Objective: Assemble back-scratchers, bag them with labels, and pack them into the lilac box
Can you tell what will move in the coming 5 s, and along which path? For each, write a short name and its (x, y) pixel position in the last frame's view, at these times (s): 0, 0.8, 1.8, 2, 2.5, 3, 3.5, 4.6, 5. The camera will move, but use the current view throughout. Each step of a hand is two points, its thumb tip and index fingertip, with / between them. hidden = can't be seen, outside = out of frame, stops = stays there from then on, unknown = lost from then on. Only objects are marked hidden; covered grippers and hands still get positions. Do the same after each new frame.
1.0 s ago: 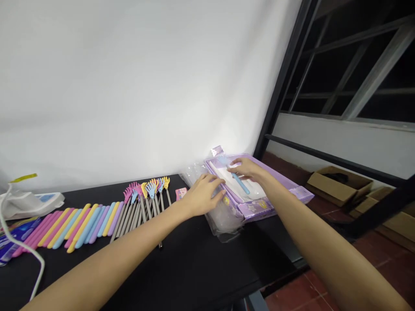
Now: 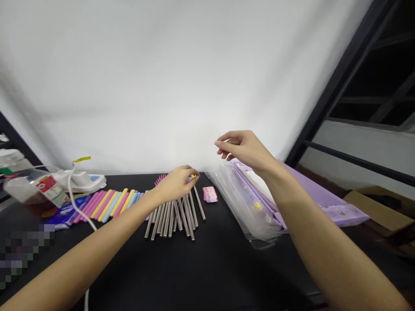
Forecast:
telescopic metal rod with yellow claw: (198, 199) (198, 199) (198, 199) (198, 199) (200, 195) (194, 176) (191, 186) (194, 185) (194, 184)
yellow handle grip: (146, 205) (146, 205) (146, 205) (146, 205) (146, 205) (146, 205) (146, 205) (141, 221) (138, 229)
left hand: (198, 177)/(201, 179) (175, 195)/(177, 197) (180, 207)/(187, 205) (171, 198)/(176, 198) (172, 200)/(176, 201) (152, 189)/(153, 190) (149, 197)/(153, 190) (147, 203)/(148, 203) (144, 213)/(145, 212)
right hand: (215, 144)/(216, 147) (210, 158)/(188, 159) (199, 164)/(181, 166) (195, 192)/(196, 191) (200, 201)/(201, 192) (182, 187)/(184, 186) (189, 171)/(180, 187) (192, 171)/(184, 186) (191, 170)/(185, 186)

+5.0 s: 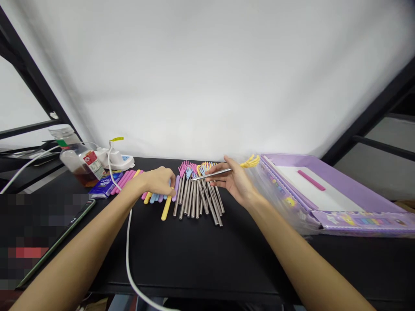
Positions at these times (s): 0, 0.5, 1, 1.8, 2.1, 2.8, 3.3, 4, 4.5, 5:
telescopic metal rod with yellow claw: (226, 170) (225, 171) (233, 164) (239, 165) (239, 166) (235, 170) (234, 171) (230, 174) (227, 175) (225, 175)
yellow handle grip: (167, 206) (176, 205) (197, 174) (195, 176) (195, 176) (194, 181) (195, 183) (188, 180) (184, 180) (183, 179)
left hand: (171, 193)/(171, 192) (178, 187)/(178, 186) (195, 158)/(192, 163) (203, 176)/(204, 178) (203, 177)/(206, 174) (204, 182)/(204, 182) (207, 184)/(199, 191) (201, 179)/(202, 175) (176, 145)/(199, 163) (172, 144)/(193, 161)
right hand: (222, 156)/(214, 171) (222, 156)/(214, 172) (227, 161)/(227, 160) (244, 153)/(242, 163) (242, 154)/(240, 166) (235, 154)/(224, 166) (229, 156)/(214, 164) (242, 151)/(245, 163) (235, 154)/(241, 168) (245, 146)/(234, 166)

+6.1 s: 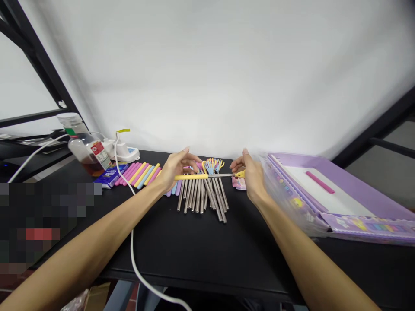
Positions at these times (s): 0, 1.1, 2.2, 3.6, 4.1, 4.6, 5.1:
telescopic metal rod with yellow claw: (228, 175) (226, 177) (231, 169) (228, 172) (227, 159) (241, 152) (238, 151)
yellow handle grip: (191, 176) (192, 178) (195, 167) (197, 174) (181, 166) (167, 159) (149, 147)
left hand: (190, 147)/(200, 163) (191, 148)/(201, 163) (201, 170)/(204, 167) (209, 177)/(210, 174) (208, 170)/(210, 161) (189, 161)/(187, 161) (166, 150)/(167, 153)
right hand: (245, 148)/(233, 168) (241, 150)/(229, 170) (231, 169)/(236, 177) (223, 173)/(222, 172) (229, 157)/(226, 160) (267, 144)/(266, 150) (299, 147)/(291, 150)

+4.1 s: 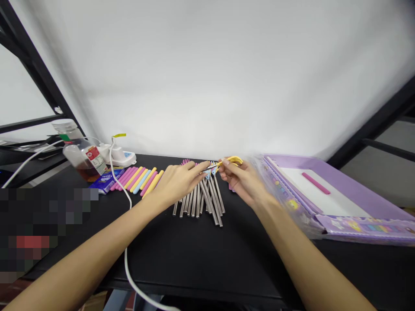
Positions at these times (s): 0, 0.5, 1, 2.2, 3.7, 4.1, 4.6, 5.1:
telescopic metal rod with yellow claw: (222, 162) (236, 155) (233, 154) (239, 157) (219, 165) (235, 160) (236, 158) (224, 167)
yellow handle grip: (177, 170) (162, 163) (145, 152) (153, 156) (170, 170) (133, 154) (137, 153) (167, 169)
left hand: (204, 173)/(206, 165) (184, 164)/(183, 165) (162, 154)/(163, 157) (173, 157)/(173, 154) (192, 168)/(191, 167) (147, 157)/(148, 157) (158, 155)/(155, 157) (197, 171)/(194, 170)
right hand: (223, 161)/(221, 164) (261, 147)/(260, 153) (293, 149)/(285, 152) (288, 153)/(290, 156) (227, 155)/(231, 164) (314, 156)/(314, 161) (300, 151)/(296, 159) (230, 162)/(233, 172)

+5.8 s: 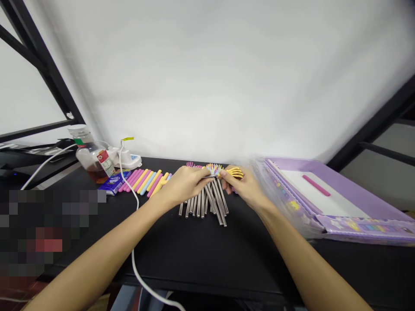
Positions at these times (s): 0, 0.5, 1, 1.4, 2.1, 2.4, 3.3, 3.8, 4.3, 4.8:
telescopic metal rod with yellow claw: (224, 173) (232, 169) (234, 174) (229, 162) (217, 153) (213, 143) (214, 189) (216, 187) (211, 175) (200, 170)
yellow handle grip: (185, 176) (192, 184) (198, 192) (204, 199) (206, 193) (229, 181) (249, 189) (250, 188) (243, 182) (234, 194)
clear plastic sleeve bag: hidden hidden hidden (271, 198) (202, 160) (199, 170) (185, 168) (191, 169) (190, 166) (193, 162)
left hand: (212, 179)/(213, 178) (222, 180)/(222, 179) (223, 185)/(222, 184) (226, 176)/(223, 182) (213, 163)/(219, 167) (206, 170)/(197, 151) (203, 169)/(194, 155) (203, 169)/(195, 157) (202, 164)/(195, 158) (202, 164)/(196, 158)
right hand: (219, 170)/(224, 182) (250, 158)/(248, 158) (262, 180)/(265, 173) (262, 166)/(257, 162) (206, 182)/(207, 184) (222, 168)/(216, 172) (239, 193)/(237, 193) (240, 191)/(239, 190) (234, 182)/(234, 183) (220, 189)/(226, 185)

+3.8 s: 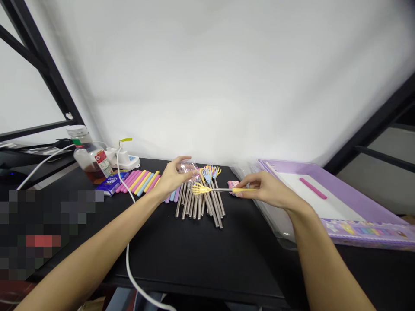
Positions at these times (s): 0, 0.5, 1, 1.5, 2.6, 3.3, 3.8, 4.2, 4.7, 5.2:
telescopic metal rod with yellow claw: (213, 189) (208, 177) (197, 172) (197, 168) (186, 161) (178, 151) (177, 151) (178, 158) (176, 161) (177, 164)
yellow handle grip: (246, 190) (239, 184) (231, 196) (221, 198) (214, 183) (205, 177) (207, 174) (204, 180) stops
clear plastic sleeve bag: (188, 171) (187, 167) (190, 164) (190, 161) (175, 151) (187, 158) (188, 159) (184, 162) (183, 163) (185, 166)
left hand: (200, 171)/(193, 159) (199, 166)/(192, 159) (199, 166)/(194, 160) (196, 159)/(203, 162) (208, 171)/(209, 170) (213, 182)/(215, 182) (207, 172)/(203, 151) (176, 152)/(152, 147) (170, 152)/(173, 156) (173, 154)/(174, 159)
right hand: (236, 193)/(236, 192) (231, 184)/(231, 185) (217, 191)/(223, 187) (208, 192)/(217, 188) (219, 194)/(216, 181) (213, 191)/(229, 182) (215, 184)/(215, 185) (213, 192)/(215, 189) (218, 186)/(217, 188) (217, 187)/(215, 192)

